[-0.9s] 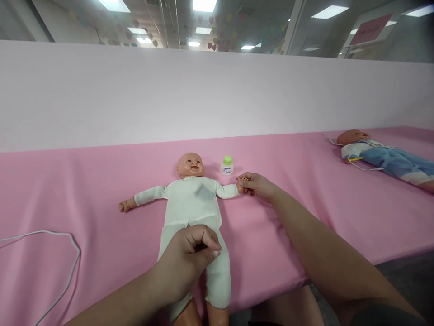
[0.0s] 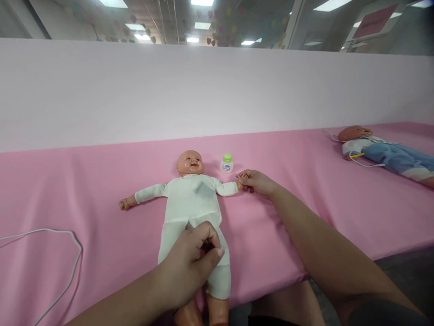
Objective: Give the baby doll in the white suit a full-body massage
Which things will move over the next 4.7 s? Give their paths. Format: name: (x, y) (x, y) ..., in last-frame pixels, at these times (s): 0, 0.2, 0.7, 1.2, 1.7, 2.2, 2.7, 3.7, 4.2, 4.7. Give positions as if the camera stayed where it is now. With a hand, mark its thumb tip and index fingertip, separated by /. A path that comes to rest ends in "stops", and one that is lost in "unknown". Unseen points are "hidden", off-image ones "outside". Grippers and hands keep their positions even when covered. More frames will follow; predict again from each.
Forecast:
left hand: (222, 250)/(218, 255) (222, 257)/(229, 266) (229, 300)/(233, 322) (180, 209)/(181, 209) (141, 205)/(134, 196) (141, 196)/(132, 189) (132, 184)/(133, 186) (151, 184)/(151, 179) (139, 184)/(141, 185) (178, 208)/(184, 197)
right hand: (238, 180)/(239, 182) (238, 180)/(239, 182) (238, 182)/(239, 182) (237, 181)/(238, 182) (237, 181)/(238, 182) (239, 178)/(241, 175) (240, 168)/(243, 169) (231, 175)/(232, 167) (236, 173)/(242, 166) (209, 208)/(197, 206)

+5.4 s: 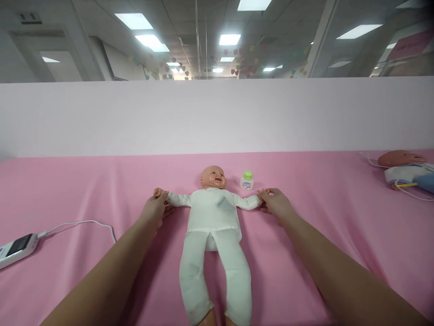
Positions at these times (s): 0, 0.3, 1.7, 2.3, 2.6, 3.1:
right hand: (258, 191)/(262, 190) (259, 187)/(265, 183) (258, 187)/(266, 180) (230, 215)/(222, 213) (251, 189)/(255, 183) (258, 188)/(263, 181)

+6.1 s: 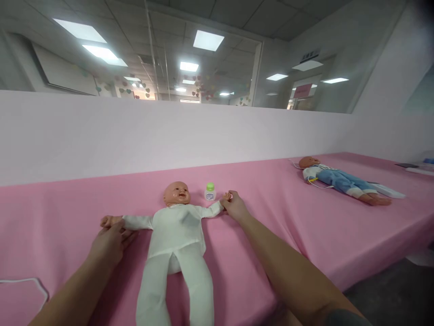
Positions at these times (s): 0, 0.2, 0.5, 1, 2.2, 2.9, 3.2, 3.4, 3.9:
left hand: (129, 217)/(125, 217) (142, 219)/(140, 213) (164, 235)/(170, 222) (140, 221)/(139, 215) (115, 229)/(107, 226) outside outside outside outside/(101, 325)
right hand: (223, 199)/(229, 190) (214, 201)/(220, 186) (197, 233)/(186, 232) (211, 205)/(214, 196) (222, 205)/(226, 197) (221, 206)/(224, 199) (222, 208)/(224, 201) (221, 207)/(224, 200) (204, 218)/(205, 205)

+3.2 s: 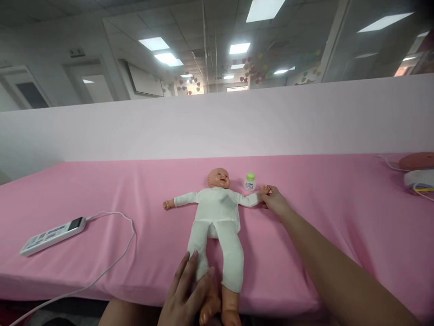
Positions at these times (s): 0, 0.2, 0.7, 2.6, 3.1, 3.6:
left hand: (212, 309)/(212, 274) (198, 308)/(182, 263) (172, 263)/(168, 244) (205, 244)/(204, 230) (195, 289)/(196, 265) (200, 294)/(201, 272)
right hand: (259, 195)/(262, 190) (258, 195)/(262, 188) (239, 199)/(241, 188) (227, 212)/(216, 209) (249, 189)/(253, 180) (257, 191)/(264, 184)

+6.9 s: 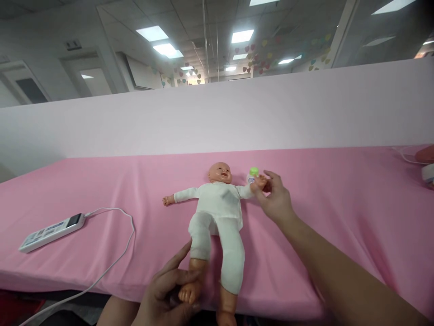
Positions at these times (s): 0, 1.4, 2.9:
left hand: (199, 302)/(198, 277) (200, 303)/(200, 277) (200, 286)/(201, 263)
right hand: (254, 187)/(263, 174) (260, 184)/(268, 176) (251, 189)/(252, 180)

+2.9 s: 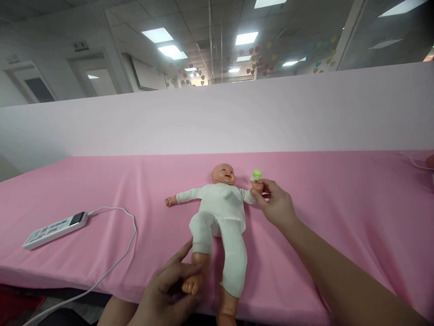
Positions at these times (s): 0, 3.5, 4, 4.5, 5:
baby doll in white suit: (222, 206) (210, 207) stops
left hand: (203, 291)/(204, 267) (184, 187)/(179, 177) (205, 201)/(211, 192) (185, 185)/(186, 187) (190, 186)/(189, 184)
right hand: (255, 191)/(257, 182) (247, 297)/(246, 262) (215, 218)/(215, 205) (241, 295)/(241, 268) (240, 318)/(238, 294)

